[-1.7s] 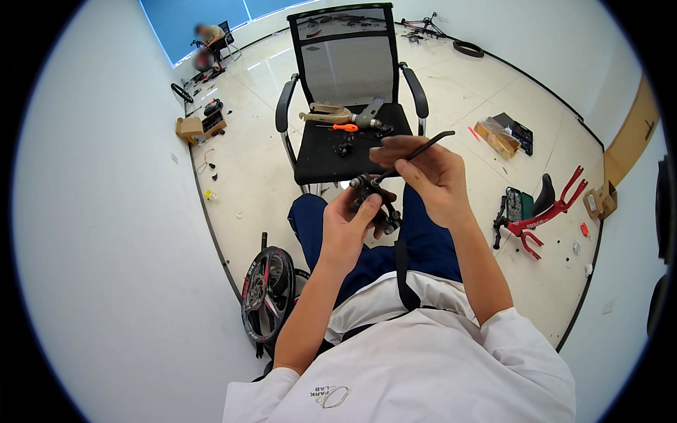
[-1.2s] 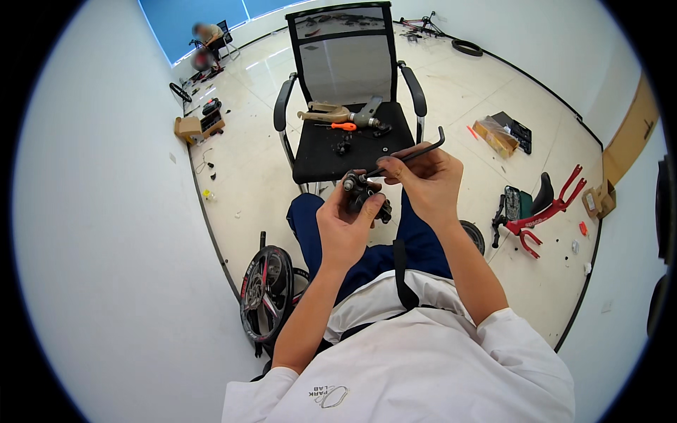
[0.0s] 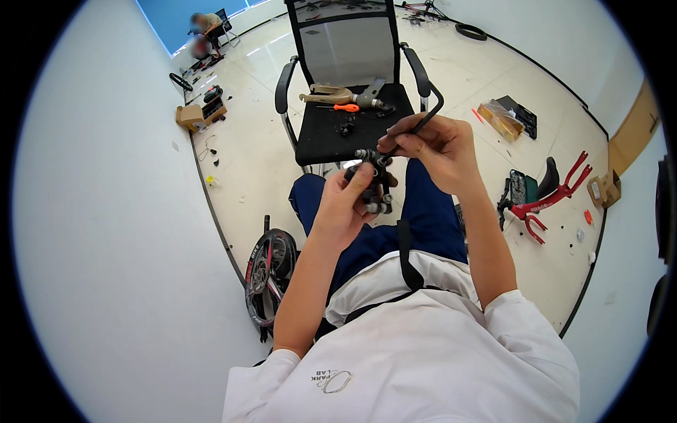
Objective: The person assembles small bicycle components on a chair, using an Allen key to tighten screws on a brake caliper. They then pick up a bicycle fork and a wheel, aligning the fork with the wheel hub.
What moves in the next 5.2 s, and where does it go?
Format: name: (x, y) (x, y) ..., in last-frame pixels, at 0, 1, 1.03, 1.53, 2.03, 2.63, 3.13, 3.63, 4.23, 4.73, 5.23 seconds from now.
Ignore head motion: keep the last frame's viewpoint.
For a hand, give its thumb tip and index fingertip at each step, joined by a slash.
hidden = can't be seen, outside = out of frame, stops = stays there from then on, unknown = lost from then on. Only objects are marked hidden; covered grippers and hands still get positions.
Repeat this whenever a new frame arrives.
black Allen key: (421, 123) (430, 132) (431, 132) hidden hidden hidden hidden hidden (414, 139) (399, 136) (381, 122)
black brake caliper: (372, 182) (374, 171) (371, 174) (365, 190) (368, 190) (372, 173) (368, 181) (374, 167) (333, 158) (361, 145) (347, 191)
left hand: (365, 162)/(383, 167) (368, 151)/(373, 154) (362, 152)/(371, 158) (366, 158)/(384, 179) (370, 158)/(388, 183) (371, 138)/(389, 164) (363, 154)/(386, 173) (370, 131)/(378, 163) (304, 113)/(348, 141) (358, 136)/(363, 132) (344, 181)/(346, 186)
right hand: (401, 139)/(391, 131) (493, 61)/(447, 72) (459, 74)/(428, 81) (400, 180)/(401, 170) (409, 183)/(406, 174) (413, 168)/(408, 158) (403, 167)/(391, 158) (396, 157)/(397, 148) (397, 150)/(400, 151) (373, 156)/(371, 153) (388, 162)/(395, 172)

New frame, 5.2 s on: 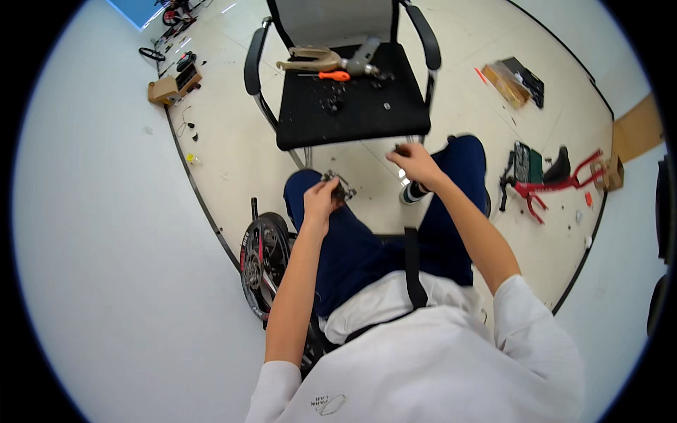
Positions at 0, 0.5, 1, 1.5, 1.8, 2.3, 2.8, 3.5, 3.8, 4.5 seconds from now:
black Allen key: (382, 126) (367, 98) (358, 84) stops
black brake caliper: (338, 188) (306, 108) (321, 86) (321, 86) (321, 86) (321, 86) (321, 86) (320, 86) (334, 81) (340, 77)
black brake caliper: (332, 105) (332, 105) (333, 89) (352, 77) (365, 82) (362, 81) (361, 78) (382, 82) (376, 79) (352, 79)
black brake caliper: (381, 80) (381, 80) (381, 84) (372, 81) (371, 80) (375, 78) (374, 70) (382, 75) (377, 72) (355, 77)
left hand: (334, 177)/(337, 182) (312, 108)/(297, 110) (334, 95)/(331, 96) (326, 76)/(344, 76) (361, 86)/(359, 79) (368, 95)/(363, 85) (368, 93)/(365, 88) (332, 89)/(319, 82) (334, 84)/(329, 80) (342, 77)/(343, 80)
right hand: (386, 155)/(394, 164) (367, 106)/(369, 100) (387, 90)/(387, 74) (383, 71)/(372, 78) (377, 71)/(362, 81) (368, 77)/(370, 79) (365, 76)/(370, 72) (386, 64)/(378, 75) (384, 64)/(374, 72) (353, 86)/(347, 73)

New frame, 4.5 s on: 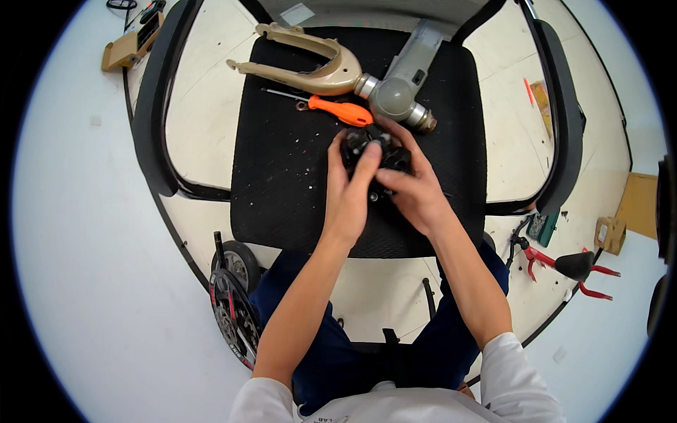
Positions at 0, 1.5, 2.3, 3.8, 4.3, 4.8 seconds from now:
black brake caliper: (362, 150) (359, 134) hidden hidden hidden hidden
black brake caliper: (387, 169) (440, 155) hidden hidden hidden hidden
black brake caliper: (394, 154) (441, 141) (360, 136) hidden (350, 152) (375, 159)
left hand: (364, 144)/(363, 130) (355, 123)/(347, 115) (346, 140)/(333, 109) (203, 279)/(207, 269) (222, 237)/(227, 231) (358, 185)/(339, 136)
right hand: (385, 178)/(376, 125) (469, 128)/(428, 118) (347, 249)/(342, 212) (352, 322)/(352, 321) (323, 296)/(323, 283) (381, 184)/(402, 125)

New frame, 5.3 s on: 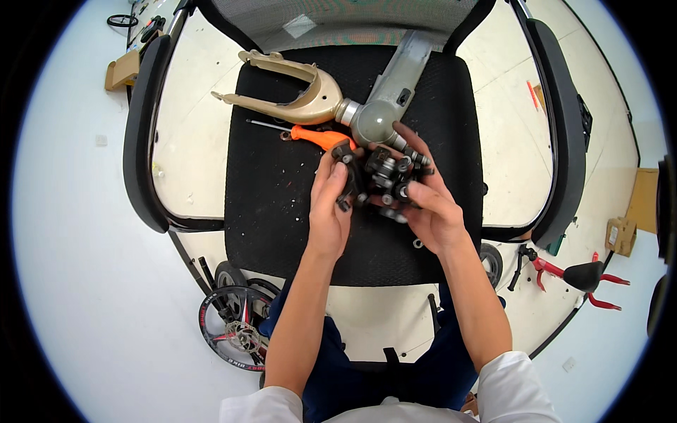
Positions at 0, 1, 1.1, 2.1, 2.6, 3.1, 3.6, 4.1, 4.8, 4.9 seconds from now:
black brake caliper: (387, 178) (384, 189) (391, 182) (370, 183) (381, 185) (376, 189) (366, 189) stops
gold bicycle fork with grey stem: (325, 100) (325, 100) (325, 100) (325, 100) (325, 100) (325, 100) (326, 97) (342, 21) outside outside
left hand: (339, 166)/(353, 141) (374, 188)/(358, 156) (368, 185)/(350, 149) (356, 197)/(332, 157) (379, 202)/(363, 167) (342, 179)/(338, 168) (265, 86)/(255, 99) unknown
right hand: (407, 191)/(398, 132) (391, 210)/(404, 161) (404, 199)/(421, 157) (398, 200)/(412, 166) (394, 215)/(405, 175) (384, 222)/(411, 161) (368, 193)/(382, 159) (400, 159)/(411, 139) (263, 396)/(254, 374) (247, 403)/(241, 382)

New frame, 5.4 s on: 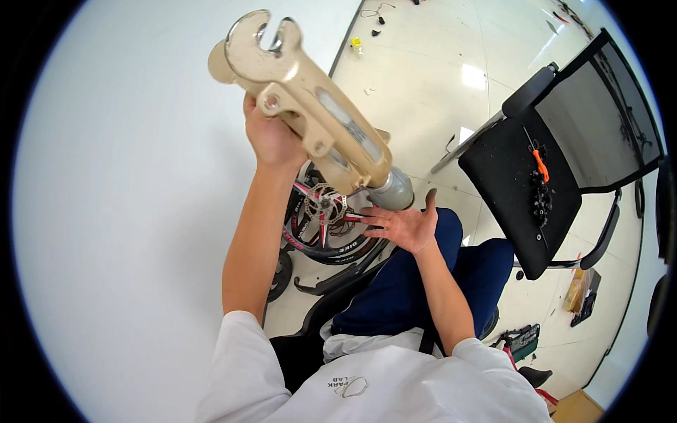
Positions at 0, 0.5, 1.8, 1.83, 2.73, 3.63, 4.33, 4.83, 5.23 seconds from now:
gold bicycle fork with grey stem: (360, 164) (396, 144) (459, 169) (459, 168) (494, 189) (561, 294) (549, 306) (554, 295) (555, 317)
small grey wheel with black tire and brake disc: hidden hidden (343, 164) (341, 162) (369, 39) (392, 70) (411, 134) (423, 149) (438, 219)
left hand: (267, 86)/(278, 67) (385, 47)/(405, 51) (362, 176)/(350, 163) (359, 174)/(347, 161) (312, 39)/(314, 29) (243, 180)/(253, 125) (213, 207)/(230, 148) (236, 219)/(253, 114) (234, 232)/(260, 128)
right hand: (433, 192)/(372, 191) (423, 170)/(386, 167) (513, 167)/(523, 171) (512, 167)/(522, 170) (551, 205)/(555, 205) (614, 314)/(609, 308) (619, 308)/(612, 299) (618, 296)/(610, 291) (620, 286)/(615, 269)

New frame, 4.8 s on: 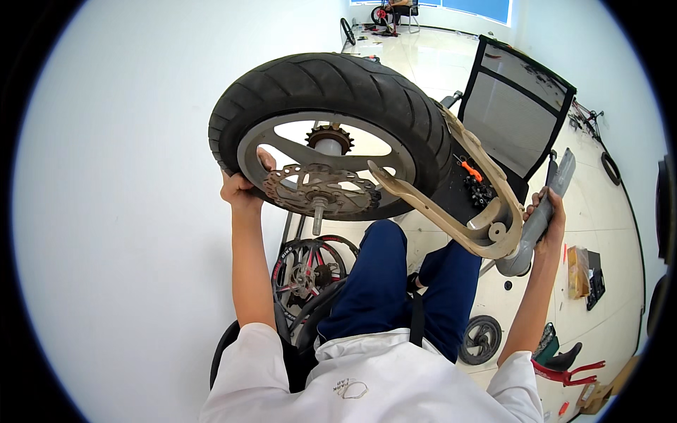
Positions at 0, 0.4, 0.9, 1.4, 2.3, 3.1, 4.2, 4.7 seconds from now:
gold bicycle fork with grey stem: (497, 235) (512, 252) (489, 254) (493, 205) (463, 196) (466, 194) (461, 189) (476, 183)
small grey wheel with black tire and brake disc: (328, 148) (341, 173) (349, 179) (362, 179) (375, 182) (390, 180) (368, 189) (394, 161)
left hand: (242, 186)/(254, 138) (244, 177)/(259, 133) (261, 171)/(278, 142) (325, 169)/(331, 158) (347, 176)/(351, 165) (357, 174)/(360, 161) (338, 187)/(339, 176) (365, 161)/(363, 150)
right hand: (550, 189)/(542, 194) (546, 181)/(535, 178) (529, 197)/(523, 204) (543, 191)/(552, 193) (498, 186)/(506, 189) (465, 245)/(460, 226) (453, 186)/(460, 176) (475, 183)/(477, 172)

